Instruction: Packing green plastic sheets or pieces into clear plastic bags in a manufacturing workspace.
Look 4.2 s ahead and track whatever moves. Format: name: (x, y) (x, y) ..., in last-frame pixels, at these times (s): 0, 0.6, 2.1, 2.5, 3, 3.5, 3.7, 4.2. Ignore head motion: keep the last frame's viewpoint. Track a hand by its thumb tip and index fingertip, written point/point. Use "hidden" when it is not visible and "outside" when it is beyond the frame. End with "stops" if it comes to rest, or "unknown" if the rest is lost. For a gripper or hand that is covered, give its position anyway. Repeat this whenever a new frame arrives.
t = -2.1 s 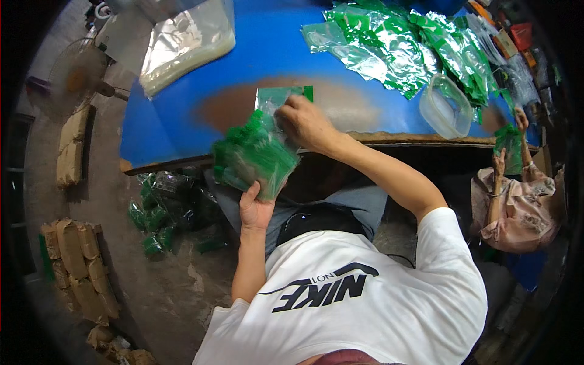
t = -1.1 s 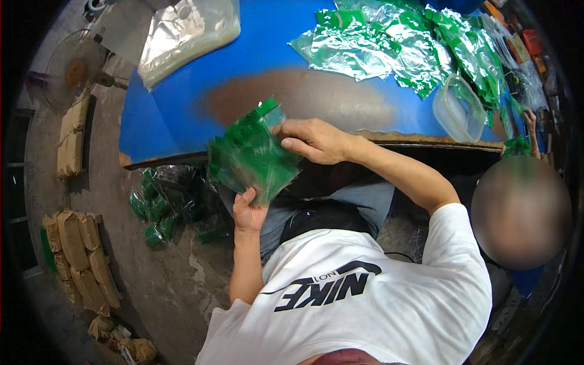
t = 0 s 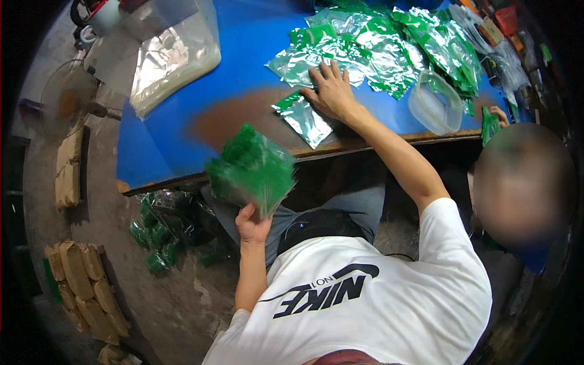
stack of green plastic packets: (252, 170) (263, 167) (267, 108) (267, 97) (274, 109) (274, 105) (290, 101) (287, 131)
left hand: (248, 209)/(250, 185) (255, 207)/(263, 184) (283, 131)/(246, 85) (275, 130)/(255, 101) (281, 140)/(243, 90) (272, 134)/(249, 98) (288, 129)/(268, 93) (259, 118)/(232, 89)
right hand: (304, 88)/(312, 67) (332, 135)/(323, 126) (277, 131)/(281, 87) (271, 115)/(276, 84) (285, 123)/(290, 89) (324, 323)/(299, 338) (305, 349)/(300, 354) (278, 137)/(274, 105)

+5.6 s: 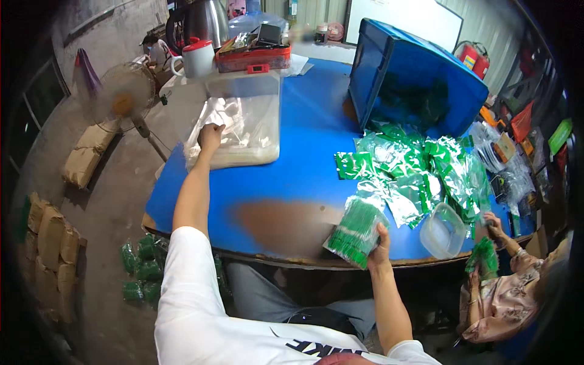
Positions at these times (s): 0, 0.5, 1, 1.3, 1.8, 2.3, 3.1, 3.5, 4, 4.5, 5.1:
stack of green plastic packets: (355, 232) (352, 232) (315, 255) (334, 226) (330, 250) (302, 281) (310, 241) (309, 226) (292, 215) (302, 215) (288, 214)
clear plastic bag: (239, 128) (241, 158) (299, 207) (328, 240) (337, 260) (323, 291) (326, 257) (318, 246) (296, 242) (304, 245) (293, 243)
left hand: (226, 126)/(219, 130) (245, 142)/(233, 145) (290, 194)/(284, 203) (333, 240)/(326, 247) (368, 214)/(367, 204) (395, 260)/(395, 252) (272, 217)/(280, 218) (275, 211)/(284, 210) (252, 193)/(247, 189) (298, 202)/(301, 189) (267, 219)/(267, 197)
right hand: (382, 225)/(365, 216) (373, 223)/(358, 214) (323, 230)/(317, 227) (341, 212)/(330, 211) (332, 235)/(330, 230) (299, 256)/(299, 242) (364, 236)/(328, 226) (335, 232)/(316, 226) (319, 230)/(318, 223) (314, 300)/(303, 289) (300, 217)/(312, 192)

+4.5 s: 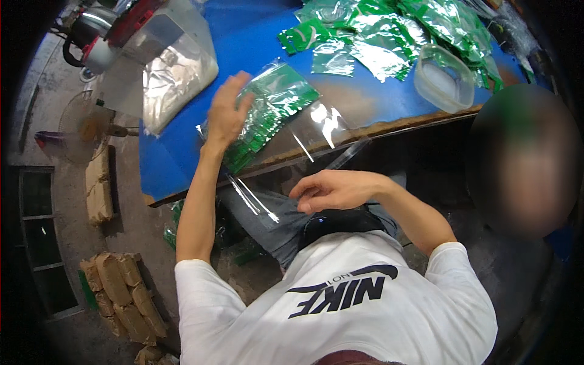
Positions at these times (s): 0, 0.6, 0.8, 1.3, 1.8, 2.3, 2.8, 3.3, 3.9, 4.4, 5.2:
stack of green plastic packets: (265, 111) (253, 118) (248, 125) (254, 124) (230, 129) (234, 115) (231, 125) (184, 151) stops
clear plastic bag: (281, 141) (272, 144) (267, 147) (269, 146) (213, 94) (256, 137) (249, 146) (196, 170) stops
stack of green plastic packets: hidden hidden hidden hidden hidden hidden hidden hidden (277, 159) (290, 157) (289, 155)
left hand: (252, 101)/(250, 87) (234, 134)/(226, 113) (214, 156)/(210, 139) (231, 194)/(231, 184) (138, 115)/(149, 108) (183, 188)/(185, 173) (249, 127)/(229, 104) (231, 174)/(213, 151) (288, 173)/(285, 166) (294, 166)/(295, 159) (296, 173)/(294, 159)
right hand: (302, 200)/(293, 190) (264, 114)/(267, 83) (279, 122)/(279, 87) (345, 146)/(325, 137) (259, 18)/(261, 24) (356, 128)/(348, 121) (333, 37)/(352, 16) (285, 94)/(281, 50) (315, 141)/(309, 110) (336, 147)/(328, 118) (317, 151)/(309, 130)

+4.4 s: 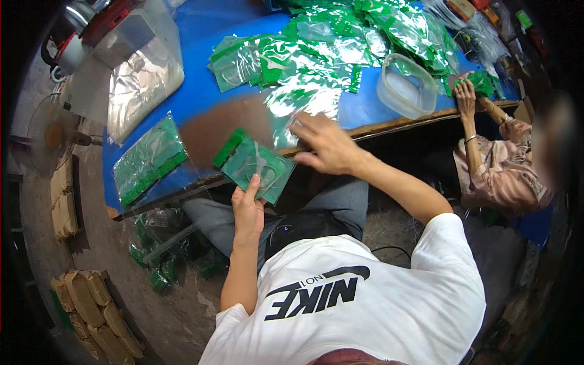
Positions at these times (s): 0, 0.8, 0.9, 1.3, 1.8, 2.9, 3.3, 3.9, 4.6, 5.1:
stack of green plastic packets: (254, 166) (252, 164) (243, 164) (248, 171) (220, 216) (233, 178) (231, 176) (236, 180) (243, 117) (238, 143)
left hand: (258, 175)/(258, 167) (260, 182)/(257, 168) (254, 184)/(249, 170) (255, 185)/(253, 173) (233, 236)/(217, 218) (245, 198)/(239, 183) (240, 197)/(234, 181) (242, 197)/(243, 179) (251, 140)/(217, 101) (256, 154)/(242, 141)
right hand: (299, 155)/(292, 126) (281, 159)/(273, 138) (280, 131)/(285, 115) (248, 117)/(253, 117) (228, 168)/(235, 133) (255, 177)/(247, 163) (238, 158)/(246, 150) (298, 79)/(295, 74) (256, 132)/(255, 97) (239, 142)/(243, 125)

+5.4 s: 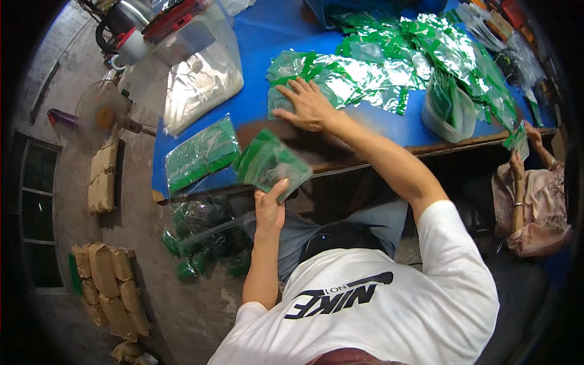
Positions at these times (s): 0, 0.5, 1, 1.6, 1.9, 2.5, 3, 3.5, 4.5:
stack of green plastic packets: (273, 165) (275, 182) (293, 178) (290, 191) (277, 181) (279, 164) (304, 133) (300, 117) (291, 124)
left hand: (286, 181)/(279, 167) (283, 201)/(277, 186) (299, 197)/(296, 184) (288, 210)/(286, 194) (278, 206)/(288, 179) (277, 198)/(276, 177) (304, 150)/(280, 119) (310, 143)/(265, 97) (304, 148)/(296, 128)
right hand: (281, 116)/(285, 98) (304, 138)/(300, 117) (329, 141)/(333, 107) (322, 167)/(309, 140) (312, 158)/(297, 158) (319, 148)/(313, 136) (312, 146)/(314, 113) (308, 142)/(316, 103) (309, 118)/(318, 102)

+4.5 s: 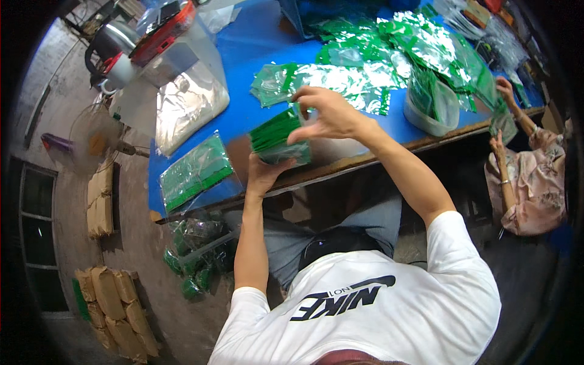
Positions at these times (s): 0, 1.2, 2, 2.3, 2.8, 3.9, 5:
stack of green plastic packets: (279, 138) (290, 197) (275, 193) (273, 189) (279, 200) (271, 199) (272, 204)
left hand: (294, 160)/(285, 141) (287, 212)/(289, 197) (278, 219)/(279, 195) (272, 216)/(276, 196) (277, 225)/(275, 208) (275, 226)/(279, 204) (271, 235)/(268, 214)
right hand: (295, 130)/(303, 113) (317, 154)/(316, 122) (302, 131)/(300, 128) (268, 104)/(273, 102) (310, 141)/(292, 128) (309, 158)/(309, 136) (309, 187)/(298, 162)

